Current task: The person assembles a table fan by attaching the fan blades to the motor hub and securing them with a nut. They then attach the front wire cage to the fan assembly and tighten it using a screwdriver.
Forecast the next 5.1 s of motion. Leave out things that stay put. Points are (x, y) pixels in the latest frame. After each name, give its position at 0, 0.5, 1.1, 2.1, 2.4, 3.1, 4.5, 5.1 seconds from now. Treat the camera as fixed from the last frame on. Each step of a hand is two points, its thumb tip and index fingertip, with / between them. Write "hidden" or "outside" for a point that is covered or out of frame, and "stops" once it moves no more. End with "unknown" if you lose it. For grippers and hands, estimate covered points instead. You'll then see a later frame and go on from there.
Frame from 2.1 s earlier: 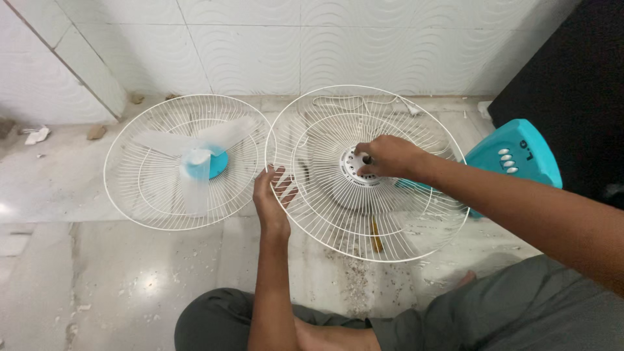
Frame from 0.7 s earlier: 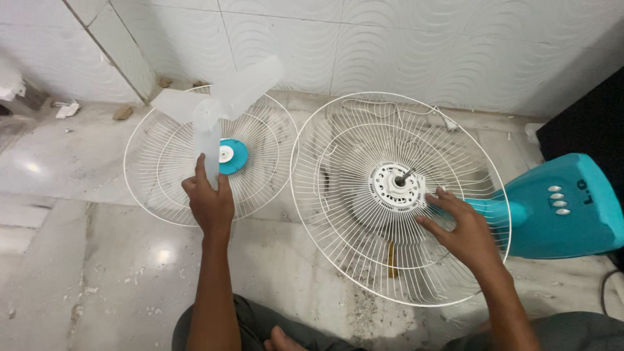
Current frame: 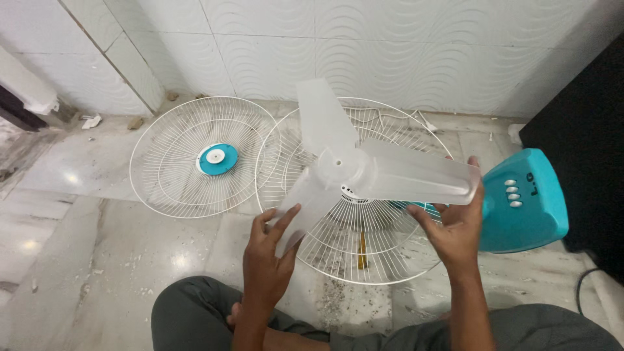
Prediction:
translucent three-blade fan propeller: (340, 166) (358, 162) (357, 158) (352, 157) (351, 158) (352, 166) (349, 171) (348, 171)
left hand: (304, 235)/(298, 204) (304, 205)/(306, 185) (302, 193)/(305, 175) (301, 192)/(300, 177) (302, 196)/(301, 180) (304, 218)/(304, 194) (300, 223)/(302, 197) (315, 214)/(287, 183)
right hand: (409, 210)/(470, 161) (451, 191)/(482, 168) (432, 191)/(458, 171) (434, 191)/(453, 173) (434, 190)/(454, 172) (424, 198)/(446, 181) (412, 205)/(439, 187) (427, 187)/(431, 200)

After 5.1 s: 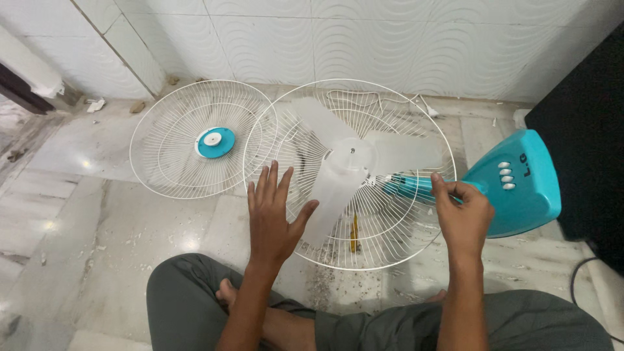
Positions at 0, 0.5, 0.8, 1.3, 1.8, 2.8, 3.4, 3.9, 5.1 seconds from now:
translucent three-blade fan propeller: (352, 157) (352, 157) (352, 156) (350, 153) (396, 155) (492, 157) (492, 157) (492, 157) (486, 163)
white round blade nut: (213, 139) (213, 139) (213, 139) (213, 139) (213, 139) (275, 141) (322, 98) (503, 189) (499, 153)
left hand: (317, 202)/(289, 170) (315, 201)/(288, 171) (312, 201)/(285, 167) (288, 205)/(266, 164) (251, 174)/(243, 164) (288, 163)/(281, 156) (295, 129)/(285, 119) (461, 188)/(460, 163) (460, 206)/(451, 173)
right hand: (435, 175)/(438, 188) (428, 178)/(435, 184) (376, 208)/(380, 220) (409, 177)/(408, 183) (465, 187)/(469, 192) (564, 250)/(572, 236) (534, 222)/(543, 213) (475, 221)/(480, 180) (500, 158)/(479, 146)

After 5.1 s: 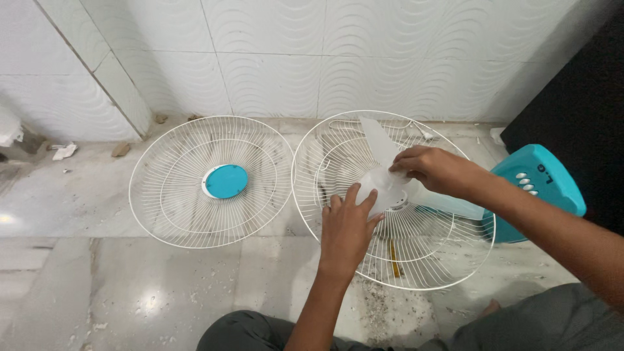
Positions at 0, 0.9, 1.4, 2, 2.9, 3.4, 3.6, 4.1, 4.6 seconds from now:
translucent three-blade fan propeller: (384, 182) (393, 179) (398, 179) (401, 179) (393, 175) stops
white round blade nut: (396, 174) (400, 170) (404, 169) (407, 167) (400, 167) stops
right hand: (409, 176)/(393, 168) (403, 178)/(396, 167) (396, 175)/(405, 169) (409, 171)/(391, 169) (401, 174)/(404, 163) (407, 175)/(396, 166) (408, 170)/(394, 171) (397, 170)/(405, 161) (408, 173)/(394, 164)

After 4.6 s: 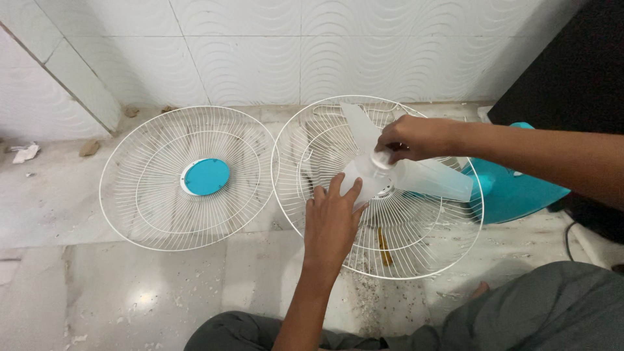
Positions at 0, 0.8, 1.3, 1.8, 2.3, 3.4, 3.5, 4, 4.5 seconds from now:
right hand: (391, 162)/(377, 153) (388, 161)/(378, 137) (386, 164)/(382, 150) (397, 160)/(387, 155) (386, 149)/(392, 145) (397, 156)/(377, 158) (395, 156)/(371, 156) (381, 157)/(395, 158) (392, 154)/(388, 154)

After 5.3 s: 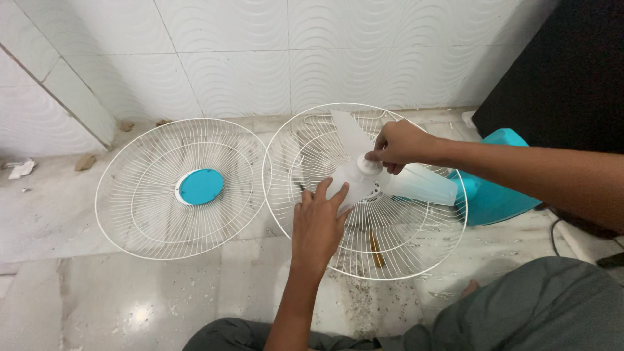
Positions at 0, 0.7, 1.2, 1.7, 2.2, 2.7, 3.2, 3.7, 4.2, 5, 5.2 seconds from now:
right hand: (369, 158)/(381, 161) (379, 159)/(379, 160) (374, 162)/(344, 158) (370, 166)/(374, 156) (380, 166)/(373, 166) (378, 165)/(362, 160) (374, 164)/(375, 156) (384, 161)/(376, 160) (373, 171)/(366, 140) (381, 165)/(380, 161) (386, 160)/(375, 158)

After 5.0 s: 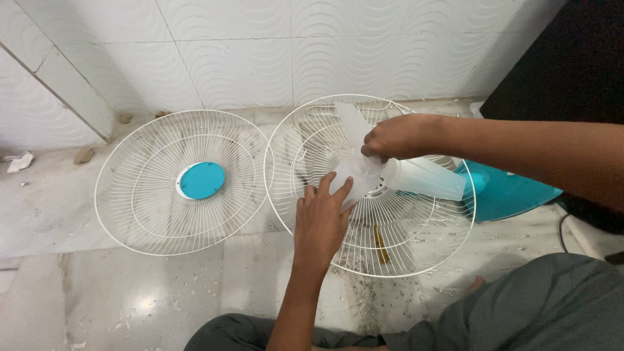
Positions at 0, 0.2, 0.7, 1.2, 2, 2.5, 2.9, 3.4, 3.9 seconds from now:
left hand: (353, 208)/(350, 181) (354, 208)/(350, 182) (352, 206)/(348, 180) (353, 208)/(349, 181) (351, 205)/(348, 180) (353, 206)/(349, 179) (350, 209)/(350, 180) (376, 222)/(357, 186) (364, 232)/(358, 192)
right hand: (382, 159)/(381, 154) (387, 153)/(375, 151) (374, 161)/(389, 157) (380, 165)/(382, 154) (370, 163)/(380, 150) (371, 164)/(383, 156) (376, 166)/(367, 154) (356, 162)/(387, 152) (367, 156)/(386, 163)

